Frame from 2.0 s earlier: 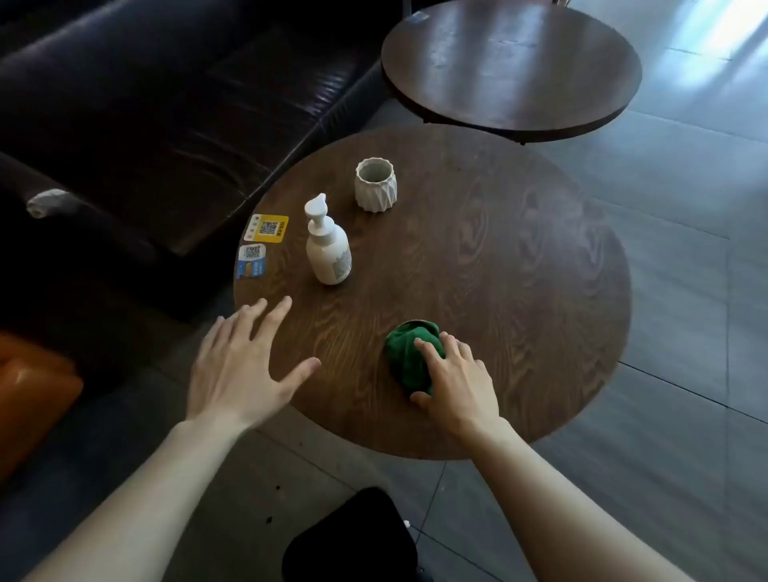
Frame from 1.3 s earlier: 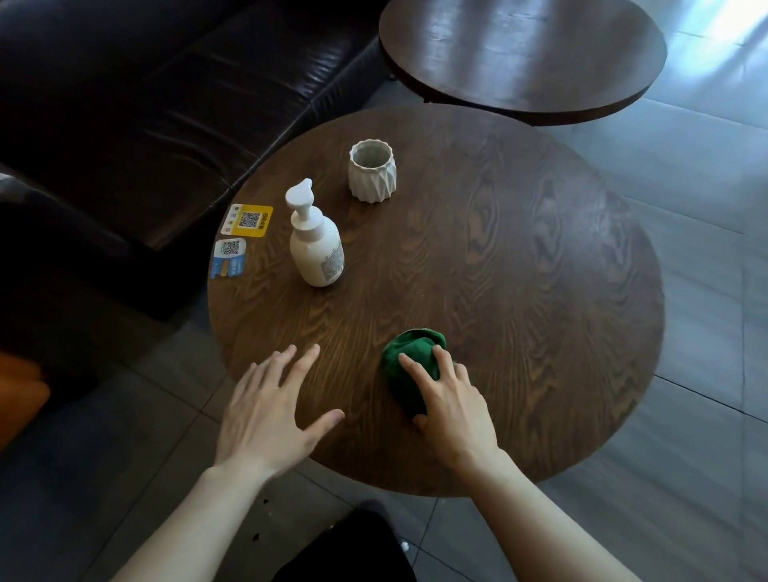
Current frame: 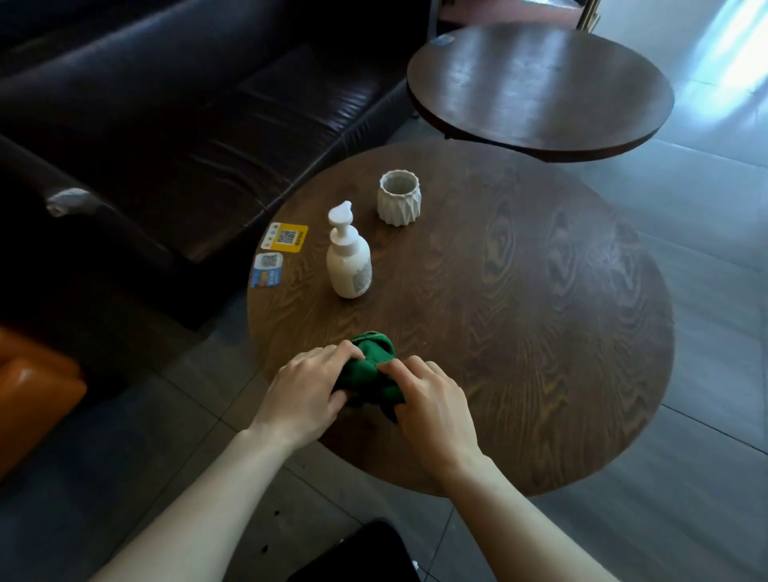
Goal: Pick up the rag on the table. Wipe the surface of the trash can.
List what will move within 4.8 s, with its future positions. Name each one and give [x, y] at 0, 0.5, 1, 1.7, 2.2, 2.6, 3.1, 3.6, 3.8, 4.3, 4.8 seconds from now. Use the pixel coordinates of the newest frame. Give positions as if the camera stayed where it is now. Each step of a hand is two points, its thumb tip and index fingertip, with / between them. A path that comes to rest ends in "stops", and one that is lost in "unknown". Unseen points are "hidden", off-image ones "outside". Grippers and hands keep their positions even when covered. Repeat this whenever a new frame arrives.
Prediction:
green rag: [368, 370] [253, 447] outside hidden outside outside outside outside outside outside outside
black trash can: [360, 558] [360, 558] [360, 558] [360, 558] [360, 558] [360, 558] [360, 558] [347, 567] outside [367, 581] outside
left hand: [344, 388]/[360, 355] [214, 487]/[227, 434] outside unknown
right hand: [394, 400]/[381, 363] [284, 476]/[265, 428] outside unknown

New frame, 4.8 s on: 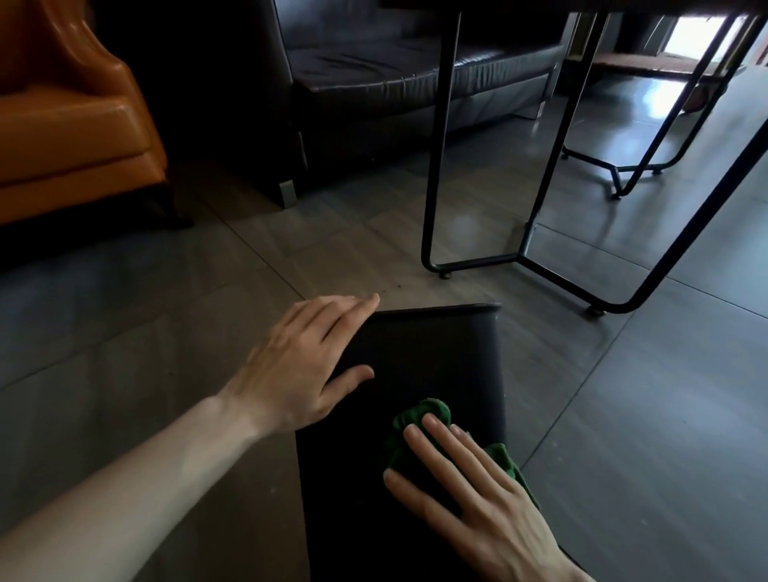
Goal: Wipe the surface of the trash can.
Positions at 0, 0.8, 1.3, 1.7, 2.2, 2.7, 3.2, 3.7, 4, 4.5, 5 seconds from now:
green rag: [438, 456] [425, 414] [463, 434] [450, 406] [441, 407] [444, 420] [492, 484] [598, 363] [541, 380] [559, 435] [502, 452]
black trash can: [402, 450] [396, 454] [413, 482] [400, 465] [401, 463] [401, 464] [402, 468] [403, 467] [406, 463] [393, 461] [411, 468]
left hand: [370, 367]/[368, 299] [351, 417]/[362, 341] [374, 455]/[392, 376] [354, 431]/[371, 356] [353, 428]/[371, 356] [352, 429]/[371, 358] [352, 437]/[370, 362] [356, 442]/[374, 366] [359, 445]/[381, 369] [397, 436]/[414, 335] [454, 445]/[426, 297]
right hand: [424, 499]/[393, 464] [415, 467]/[391, 420] [458, 492]/[434, 438] [434, 459]/[418, 410] [427, 452]/[405, 411] [437, 462]/[409, 428] [486, 458]/[469, 432] [559, 313]/[568, 297] [518, 352]/[473, 313] [502, 382]/[475, 350] [439, 368]/[439, 351]

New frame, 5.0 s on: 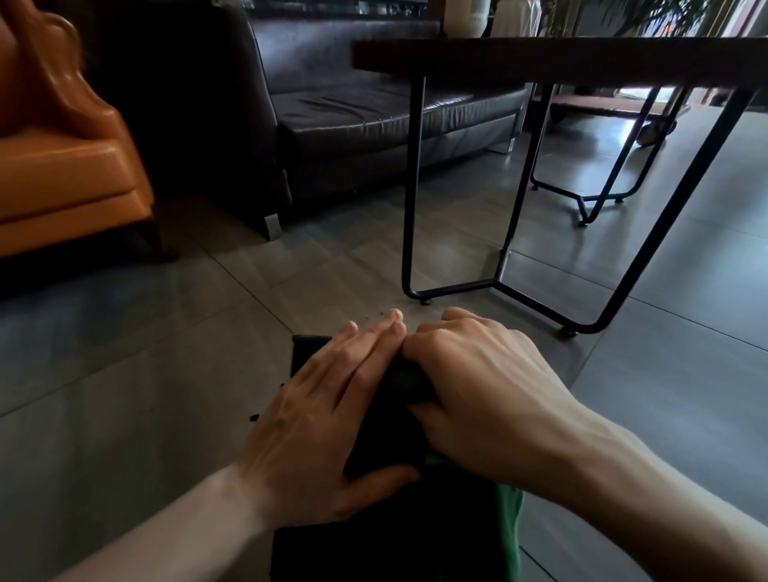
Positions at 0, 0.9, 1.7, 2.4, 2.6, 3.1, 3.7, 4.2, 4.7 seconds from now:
green rag: [462, 462] [357, 377] [360, 417] [361, 425] [355, 468] [350, 497] [375, 489] [350, 451] [353, 382]
black trash can: [386, 486] [340, 476] [333, 457] [336, 470] [336, 475] [340, 482] [331, 480] stops
left hand: [421, 459]/[393, 323] [310, 387]/[311, 307] [311, 381]/[310, 306] [305, 388]/[306, 312] [305, 391]/[306, 313] [317, 389]/[318, 313] [303, 382]/[301, 309] [297, 375]/[295, 306] [304, 381]/[304, 310]
right hand: [406, 387]/[406, 372] [346, 401]/[355, 369] [341, 489]/[308, 454] [331, 528]/[308, 462] [351, 530]/[305, 506] [343, 557]/[292, 552] [370, 495]/[365, 445] [347, 555]/[316, 484] [370, 406]/[346, 357]

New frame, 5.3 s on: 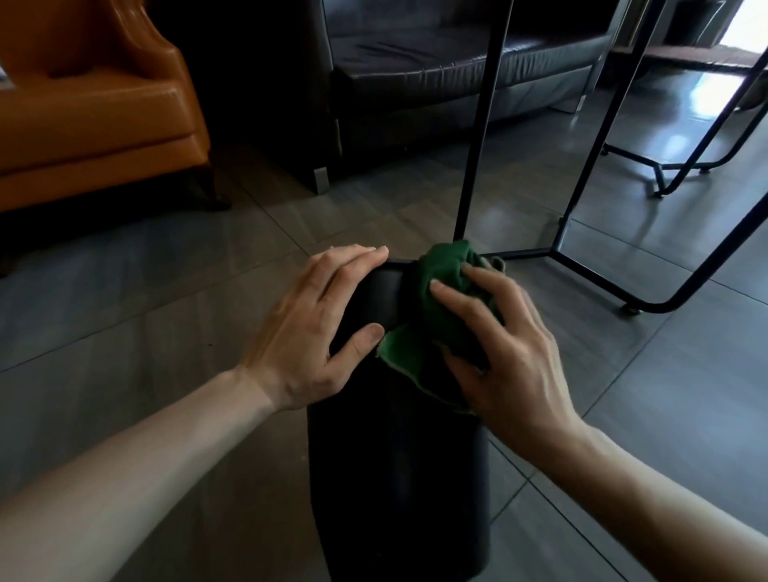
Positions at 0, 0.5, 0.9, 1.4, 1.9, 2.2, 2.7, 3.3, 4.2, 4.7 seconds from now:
green rag: [442, 322] [435, 344] [421, 380] [441, 362] [434, 366] [433, 386] [471, 462] [572, 287] [492, 385] [521, 417]
black trash can: [398, 420] [397, 426] [397, 430] [400, 426] [402, 426] [403, 425] [396, 419] [390, 423] [355, 406] [416, 394]
left hand: [378, 323]/[376, 252] [377, 324]/[377, 254] [374, 325]/[376, 254] [377, 323]/[375, 253] [378, 324]/[380, 253] [377, 323]/[380, 252] [363, 319]/[363, 251] [363, 330]/[376, 262] [368, 310]/[352, 248] [422, 322]/[439, 265]
right hand: [448, 346]/[440, 285] [446, 367]/[431, 312] [449, 395]/[424, 356] [458, 383]/[441, 331] [447, 392]/[428, 349] [452, 407]/[426, 366] [490, 439]/[472, 409] [587, 221]/[588, 204] [459, 369]/[445, 351] [439, 327]/[436, 304]

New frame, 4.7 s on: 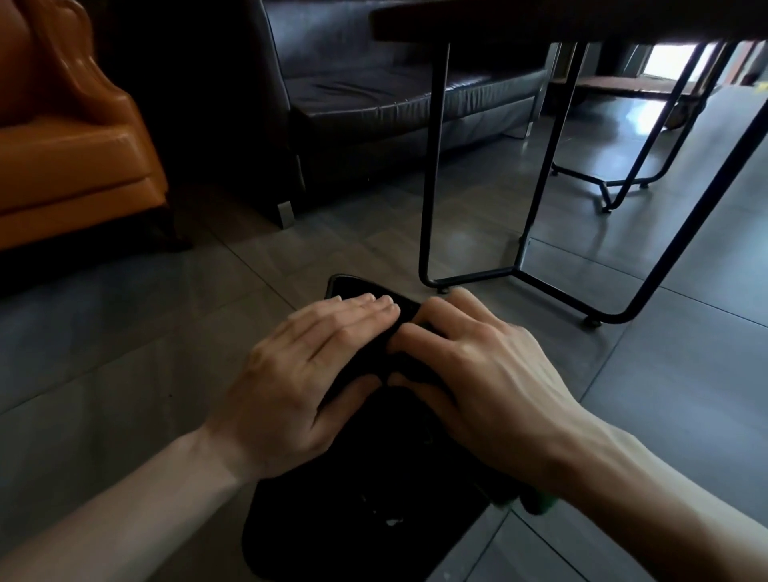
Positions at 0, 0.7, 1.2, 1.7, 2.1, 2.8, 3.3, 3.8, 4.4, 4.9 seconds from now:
green rag: [480, 462] [431, 368] [421, 399] [403, 396] [399, 490] [401, 464] [417, 379] [385, 365] [409, 381] [445, 427]
black trash can: [372, 446] [364, 437] [362, 427] [359, 433] [360, 430] [359, 430] [359, 434] [358, 436] [355, 437] [349, 439]
left hand: [376, 367]/[389, 307] [332, 336]/[336, 293] [324, 325]/[328, 288] [314, 333]/[318, 294] [310, 333]/[315, 296] [312, 333]/[315, 296] [313, 335]/[319, 296] [312, 335]/[317, 297] [308, 334]/[309, 298] [285, 360]/[291, 321]
right hand: [391, 373]/[388, 347] [415, 359]/[414, 337] [402, 458]/[357, 424] [421, 411]/[390, 378] [365, 548]/[331, 540] [362, 526]/[334, 507] [395, 411]/[370, 390] [396, 387]/[372, 361] [418, 405]/[401, 385] [477, 383]/[464, 367]

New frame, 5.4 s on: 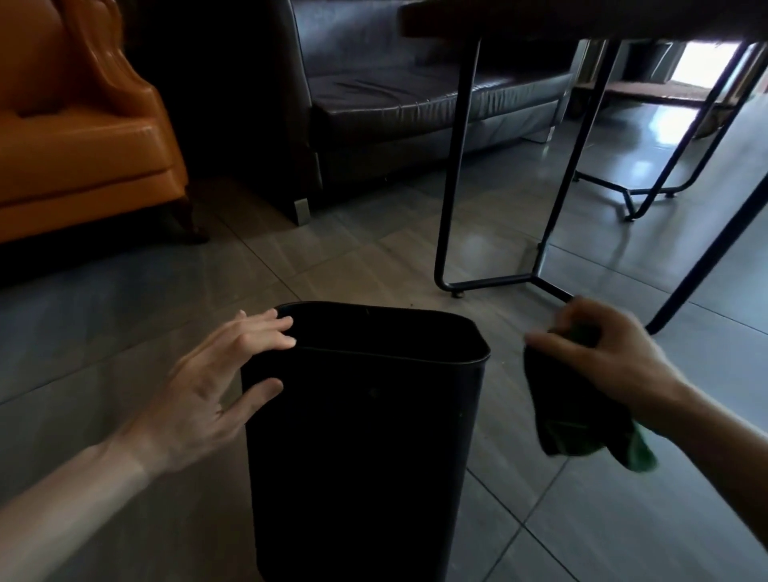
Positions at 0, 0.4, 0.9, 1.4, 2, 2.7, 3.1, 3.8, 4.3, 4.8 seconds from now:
green rag: [582, 402] [521, 402] [492, 412] [474, 339] [431, 403] [465, 319] [417, 406] [430, 537] [433, 495] [442, 434]
black trash can: [362, 442] [360, 442] [404, 443] [403, 450] [398, 444] [397, 450] [393, 444] [393, 453] stops
left hand: [282, 381]/[293, 337] [286, 374]/[293, 333] [404, 364]/[421, 291] [364, 339]/[373, 289] [357, 316]/[369, 278] [361, 321]/[375, 282] [347, 316]/[357, 280] [351, 325]/[364, 285] stops
right hand: [526, 339]/[541, 332] [488, 370]/[474, 362] [408, 336]/[400, 318] [443, 264]/[499, 236] [436, 451]/[400, 428] [490, 328]/[464, 301] [417, 448]/[386, 415] outside/[381, 568] [416, 570]/[388, 533] [384, 526]/[377, 503]

